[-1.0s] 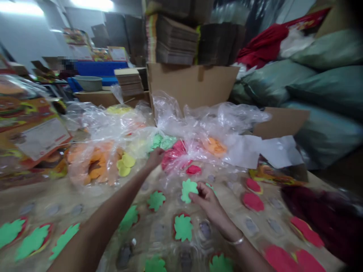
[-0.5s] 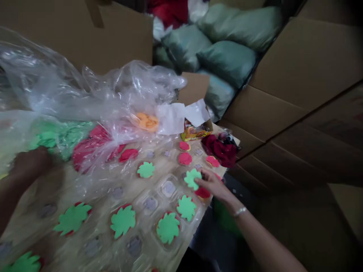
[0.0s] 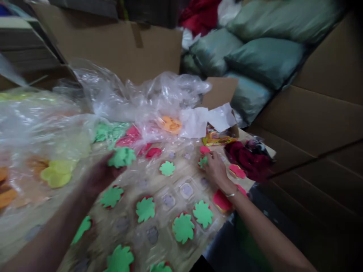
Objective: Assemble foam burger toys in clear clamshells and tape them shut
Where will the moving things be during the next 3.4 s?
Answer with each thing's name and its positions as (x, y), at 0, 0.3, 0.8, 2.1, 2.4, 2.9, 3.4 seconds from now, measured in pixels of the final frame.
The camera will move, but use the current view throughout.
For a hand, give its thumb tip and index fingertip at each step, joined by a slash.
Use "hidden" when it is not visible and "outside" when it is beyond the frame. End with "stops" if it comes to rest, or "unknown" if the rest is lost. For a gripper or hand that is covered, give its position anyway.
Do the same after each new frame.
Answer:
green foam lettuce leaf: hidden hidden (157, 170) (166, 149) (204, 148) stops
green foam lettuce leaf: (122, 157) (158, 178) (134, 168) (134, 170) (141, 173) (176, 187) (222, 193)
left hand: (124, 159)/(125, 157) (161, 180)/(160, 174) (135, 168)/(137, 165) (137, 169)/(137, 165) (144, 173)/(144, 169) (178, 193)/(178, 181) (198, 246)/(209, 229)
right hand: (203, 164)/(201, 157) (163, 182)/(166, 177) (159, 166)/(160, 165) (169, 147)/(168, 147) (206, 148)/(205, 147) (179, 191)/(180, 184) (226, 202)/(223, 202)

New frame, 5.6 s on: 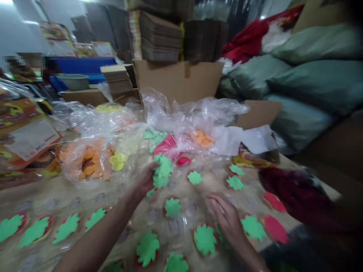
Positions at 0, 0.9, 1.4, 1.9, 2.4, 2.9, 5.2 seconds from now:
bunch of green foam lettuce leaves: hidden (207, 207) (209, 209) (207, 210) (213, 222) (215, 225) (150, 140)
green foam lettuce leaf: hidden (254, 211) (271, 218) (269, 220) (272, 224) (282, 232) (282, 232)
green foam lettuce leaf: hidden hidden hidden hidden hidden (244, 226) (279, 204)
right hand: (214, 203)/(207, 200) (264, 213)/(259, 209) (282, 223)/(278, 208) (282, 222)/(278, 219) (278, 222)/(274, 222) (246, 233)/(249, 238) (282, 217)/(282, 214)

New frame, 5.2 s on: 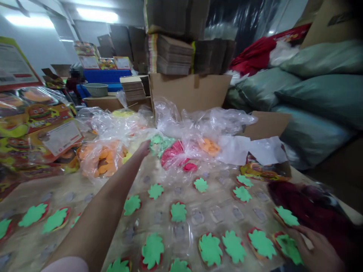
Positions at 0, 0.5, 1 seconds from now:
left hand: (153, 137)/(155, 139) (153, 227)/(153, 209) outside/(161, 261)
right hand: (292, 232)/(293, 229) (213, 206)/(211, 192) (191, 206)/(191, 190)

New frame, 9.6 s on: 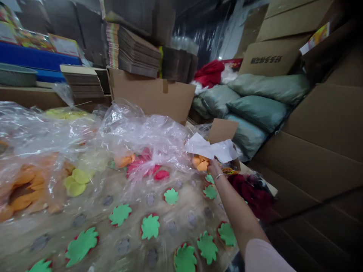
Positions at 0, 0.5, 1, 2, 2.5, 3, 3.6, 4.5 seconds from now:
bunch of orange foam slices: hidden (202, 159) (160, 189) (156, 180) stops
orange foam slice: hidden hidden hidden (105, 210) (97, 248) outside outside hidden
orange foam slice: hidden hidden hidden hidden hidden hidden outside (126, 244)

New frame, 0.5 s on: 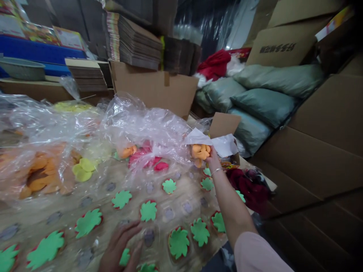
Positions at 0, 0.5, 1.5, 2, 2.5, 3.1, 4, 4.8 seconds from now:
bunch of orange foam slices: (200, 153) (158, 180) (155, 171) stops
orange foam slice: hidden hidden (107, 195) (100, 225) (93, 254) (81, 265) hidden hidden
orange foam slice: hidden hidden hidden hidden hidden (103, 271) (125, 224) (120, 201)
left hand: (149, 237)/(149, 223) (147, 179)/(152, 179) unknown
right hand: (207, 140)/(201, 142) (152, 172)/(149, 174) (113, 198)/(114, 194) (109, 237)/(106, 232) (106, 270)/outside outside/(93, 267) (124, 219)/(126, 216) (132, 203)/(127, 198)

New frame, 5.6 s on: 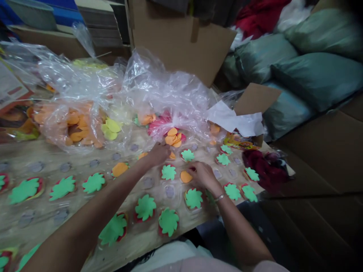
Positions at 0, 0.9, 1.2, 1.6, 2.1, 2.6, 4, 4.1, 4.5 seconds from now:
orange foam slice: (172, 156) (171, 170) (172, 170) (168, 171) stops
orange foam slice: (186, 177) (196, 168) (190, 154) (186, 154) (188, 156) (188, 156) (188, 157) (187, 155) (185, 156)
orange foam slice: hidden hidden hidden hidden (161, 140) (144, 180) (145, 209) (146, 207) (143, 205)
orange foam slice: hidden hidden hidden hidden (172, 131) (157, 166) (168, 224) stops
left hand: (170, 157)/(171, 158) (172, 170)/(174, 169) (169, 170)/(174, 168) (171, 154)/(172, 153) (161, 138)/(163, 135) (149, 173)/(149, 170) (150, 224)/(154, 213) (150, 224)/(155, 212) (148, 203)/(147, 196)
right hand: (190, 170)/(190, 171) (196, 167)/(195, 162) (191, 155)/(190, 151) (189, 152)/(186, 150) (173, 133)/(175, 130) (156, 166)/(157, 164) (192, 163)/(190, 164) (192, 156)/(191, 156) (175, 142)/(175, 135)

